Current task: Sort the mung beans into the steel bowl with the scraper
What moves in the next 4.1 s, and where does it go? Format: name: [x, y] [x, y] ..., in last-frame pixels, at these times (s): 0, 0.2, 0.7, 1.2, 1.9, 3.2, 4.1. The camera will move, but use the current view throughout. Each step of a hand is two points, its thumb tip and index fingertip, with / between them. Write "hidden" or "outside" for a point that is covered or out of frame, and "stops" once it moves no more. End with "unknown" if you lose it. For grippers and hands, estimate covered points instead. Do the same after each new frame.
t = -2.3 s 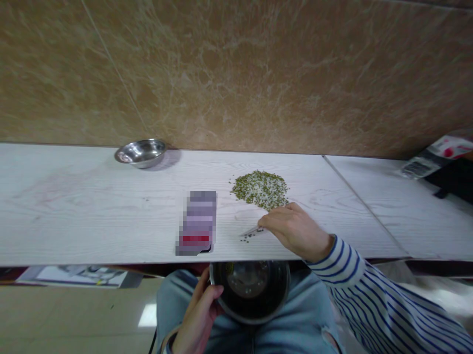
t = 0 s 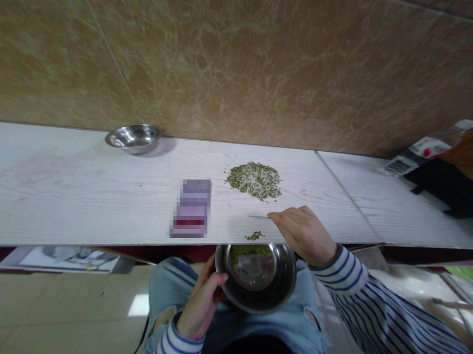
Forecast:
clear plastic scraper: [260, 216] [256, 219] [252, 245] [282, 211] [261, 187] [270, 184] [283, 196]
left hand: [225, 272]/[226, 254] [226, 273]/[226, 253] [224, 275]/[224, 253] [226, 272]/[223, 251] [225, 274]/[217, 254] [234, 272]/[226, 251] [235, 270]/[229, 249]
right hand: [275, 225]/[266, 219] [272, 228]/[263, 220] [271, 255]/[259, 244] [296, 221]/[288, 214] [272, 189]/[266, 185] [281, 188]/[276, 184] [295, 200]/[287, 195]

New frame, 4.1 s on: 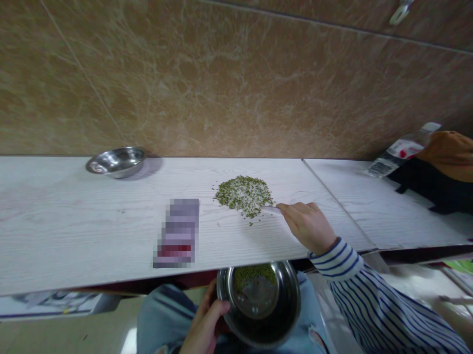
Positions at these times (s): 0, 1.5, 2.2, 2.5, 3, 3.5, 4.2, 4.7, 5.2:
clear plastic scraper: [272, 209] [268, 223] [264, 217] [263, 216] [262, 223] [267, 216] [260, 216] stops
right hand: [283, 213]/[276, 208] [283, 227]/[274, 220] [277, 222]/[269, 215] [276, 221]/[268, 215] [276, 224]/[268, 218] [277, 221]/[270, 214] [272, 220]/[265, 213] stops

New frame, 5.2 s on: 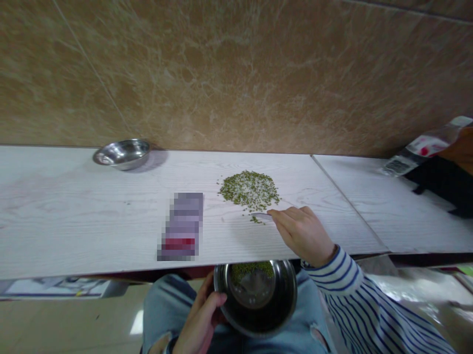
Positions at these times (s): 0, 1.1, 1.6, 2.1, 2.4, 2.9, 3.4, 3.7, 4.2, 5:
large steel bowl: [256, 295] [255, 294] [254, 294] [253, 294] [250, 293] [250, 294] [251, 294] [250, 293] [246, 293] [258, 295]
clear plastic scraper: [263, 216] [263, 214] [261, 211] [258, 211] [261, 207] [255, 209] [255, 209] [256, 208] [250, 213] [262, 223]
right hand: [276, 220]/[268, 214] [275, 217]/[268, 210] [273, 215]/[266, 207] [271, 214]/[264, 208] [272, 210]/[266, 204] [266, 210]/[259, 205] [266, 211]/[259, 205] [269, 211]/[262, 204] [263, 215]/[255, 212] [277, 234]/[268, 224]

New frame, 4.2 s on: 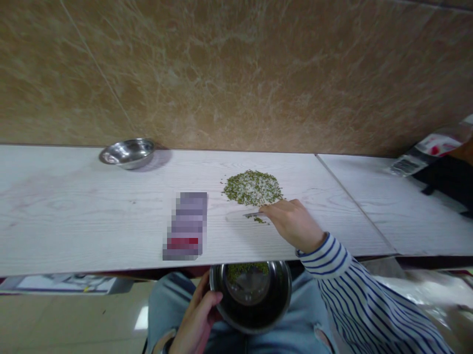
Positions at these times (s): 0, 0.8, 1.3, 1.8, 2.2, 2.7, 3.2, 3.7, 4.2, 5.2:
large steel bowl: [251, 293] [262, 295] [263, 300] [264, 304] [263, 318] [267, 326] [267, 312] [272, 304] [259, 300] [259, 286]
clear plastic scraper: [254, 213] [267, 223] [258, 250] [269, 263] [287, 249] [307, 251] [311, 234] [303, 208] [301, 213] [295, 183]
left hand: [219, 290]/[215, 269] [229, 292]/[226, 268] [230, 299]/[230, 272] [231, 307]/[230, 277] [227, 321]/[228, 291] [233, 331]/[234, 305] [236, 318]/[234, 293] [241, 310]/[239, 291] [229, 300]/[230, 283] [229, 281]/[224, 262]
right hand: [268, 215]/[259, 212] [282, 235]/[273, 224] [279, 261]/[265, 250] [291, 275]/[276, 260] [306, 264]/[294, 247] [329, 268]/[316, 247] [327, 242]/[317, 227] [318, 214]/[307, 200] [314, 219]/[309, 213] [304, 187]/[300, 183]

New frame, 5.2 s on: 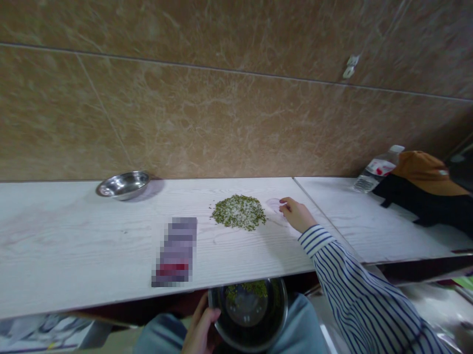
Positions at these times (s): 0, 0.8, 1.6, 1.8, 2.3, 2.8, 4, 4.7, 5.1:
clear plastic scraper: [275, 205] [269, 210] [251, 200] [250, 203] [247, 208] [239, 199] [237, 200] [242, 216] [223, 197]
left hand: [217, 307]/[213, 289] [221, 303]/[215, 287] [219, 306]/[212, 289] [218, 307]/[213, 287] [220, 308]/[215, 289] [216, 311]/[214, 292] [214, 314]/[209, 294] [218, 316]/[215, 294] [214, 318]/[211, 297]
right hand: [282, 208]/[279, 204] [275, 211]/[272, 207] [258, 199]/[255, 199] [256, 203]/[251, 203] [255, 206]/[251, 205] [243, 196]/[242, 197] [245, 197]/[241, 197] [251, 211]/[247, 211] [229, 193]/[227, 194]

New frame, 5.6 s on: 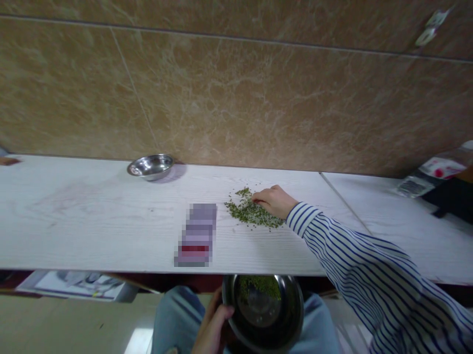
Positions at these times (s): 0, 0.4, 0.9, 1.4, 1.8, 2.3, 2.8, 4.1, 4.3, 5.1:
large steel bowl: [262, 310] [265, 310] [265, 312] [265, 311] [262, 310] [261, 312] [262, 312] [256, 313] [255, 311] [251, 310]
clear plastic scraper: [248, 202] [258, 211] [258, 217] [259, 233] [258, 222] [249, 226] [245, 233] [250, 239] [249, 234] [246, 233]
left hand: [231, 305]/[230, 284] [233, 304]/[229, 281] [233, 306]/[229, 282] [232, 304]/[229, 281] [230, 306]/[228, 284] [228, 307]/[227, 285] [228, 308]/[229, 286] [221, 309]/[223, 288] [220, 308]/[222, 287] [217, 309]/[218, 286]
right hand: [257, 201]/[251, 202] [268, 212]/[262, 215] [271, 220]/[264, 219] [273, 235]/[264, 231] [270, 227]/[264, 221] [260, 228]/[253, 226] [259, 234]/[251, 232] [263, 243]/[256, 237] [262, 239]/[255, 233] [260, 244]/[252, 235]

